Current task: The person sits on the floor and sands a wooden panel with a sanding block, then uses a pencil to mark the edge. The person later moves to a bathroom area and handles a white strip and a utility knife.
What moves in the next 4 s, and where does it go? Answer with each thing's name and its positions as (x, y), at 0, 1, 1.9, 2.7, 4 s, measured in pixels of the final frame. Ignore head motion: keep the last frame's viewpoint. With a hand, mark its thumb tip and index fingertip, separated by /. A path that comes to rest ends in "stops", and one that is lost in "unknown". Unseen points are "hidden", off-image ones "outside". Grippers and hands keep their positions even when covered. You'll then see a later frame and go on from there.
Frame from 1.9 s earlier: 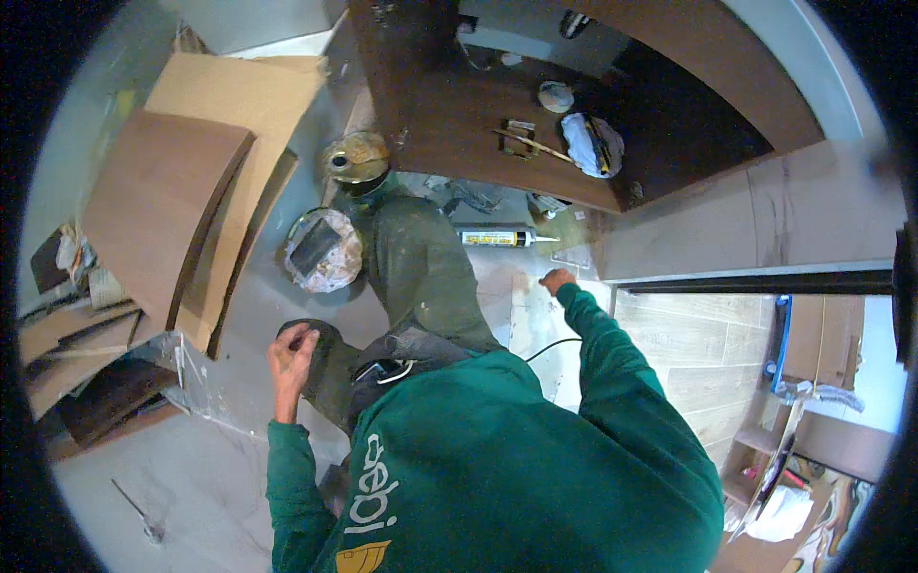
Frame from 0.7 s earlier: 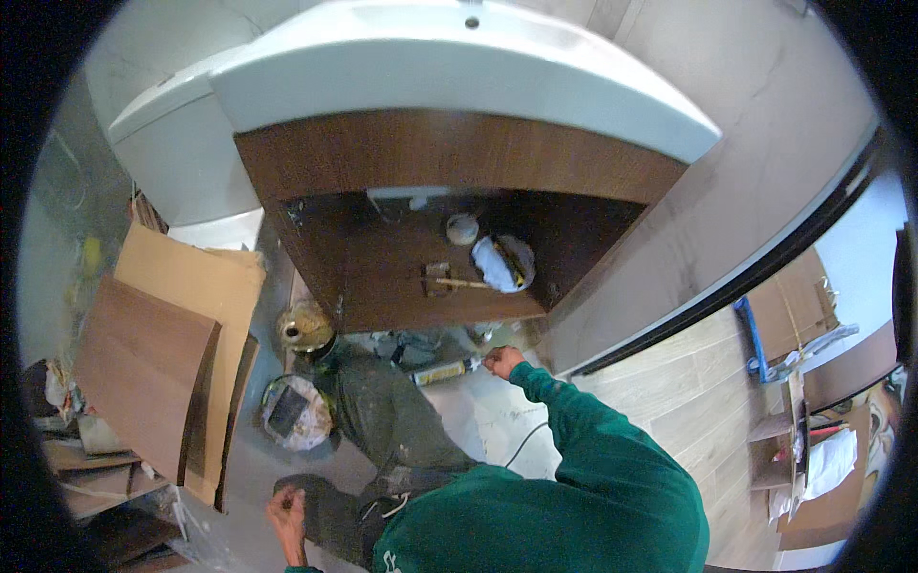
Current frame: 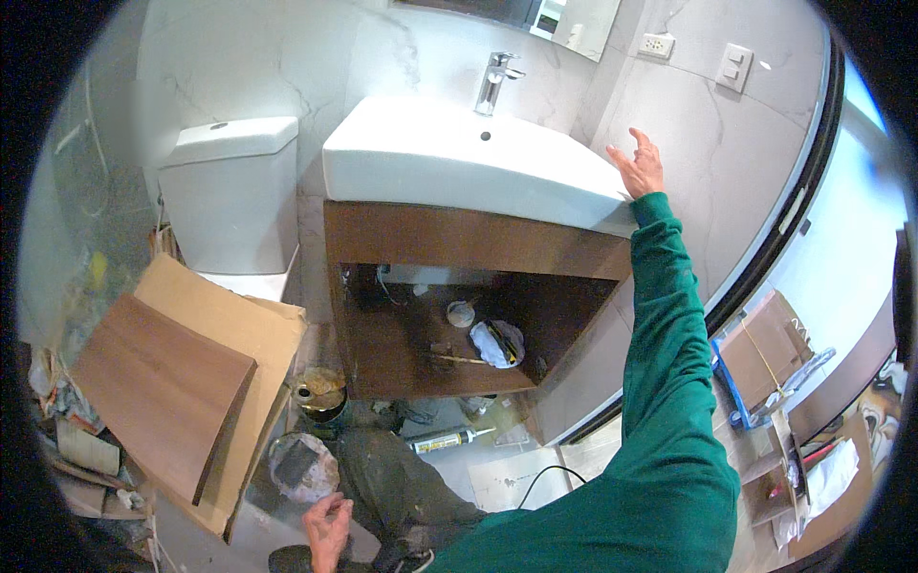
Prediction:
left hand: (346, 505)/(337, 498) (364, 525)/(356, 505) (543, 390)/(527, 390) (685, 402)/(669, 402) (771, 432)/(766, 425)
right hand: (608, 149)/(628, 124) (590, 198)/(600, 178) (690, 541)/(687, 548) (771, 534)/(761, 543) (788, 538)/(789, 540)

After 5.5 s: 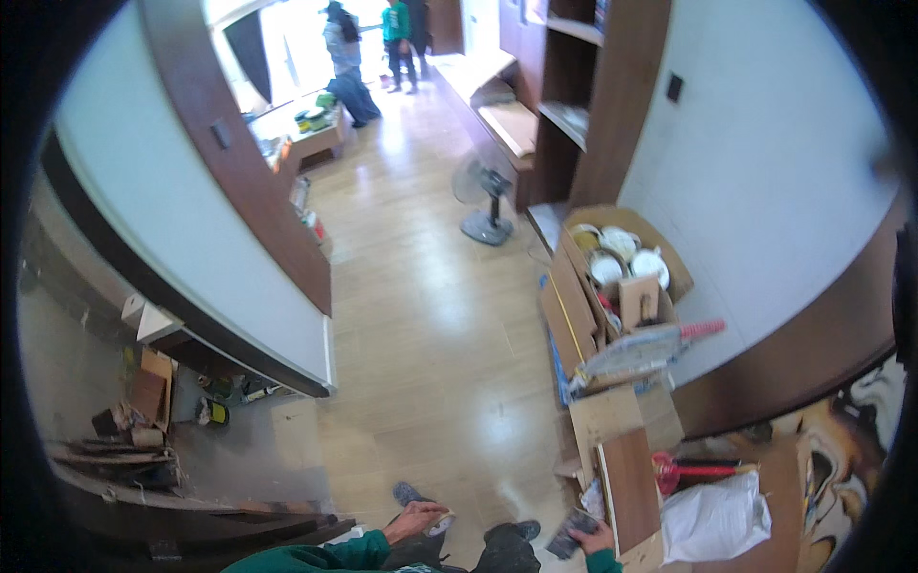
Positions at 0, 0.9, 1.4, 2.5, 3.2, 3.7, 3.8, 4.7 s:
dark worn sanding block: (571, 534) (224, 379) (197, 337) (176, 365) (178, 347) (152, 279) (147, 282) (132, 305)
roll of masking tape: (439, 521) hidden hidden hidden hidden (148, 380) (137, 372) (124, 338)
left hand: (441, 510)/(445, 509) (248, 388)/(253, 388) (222, 374)/(225, 372) (199, 401)/(204, 401) (201, 394)/(206, 394) (157, 404)/(162, 394) (152, 395)/(157, 384) (161, 349)/(147, 332)
right hand: (572, 538)/(582, 528) (247, 379)/(254, 360) (219, 348)/(228, 346) (206, 385)/(211, 383) (206, 377)/(199, 364) (177, 291)/(178, 285) (173, 290)/(173, 287) (172, 332)/(172, 312)

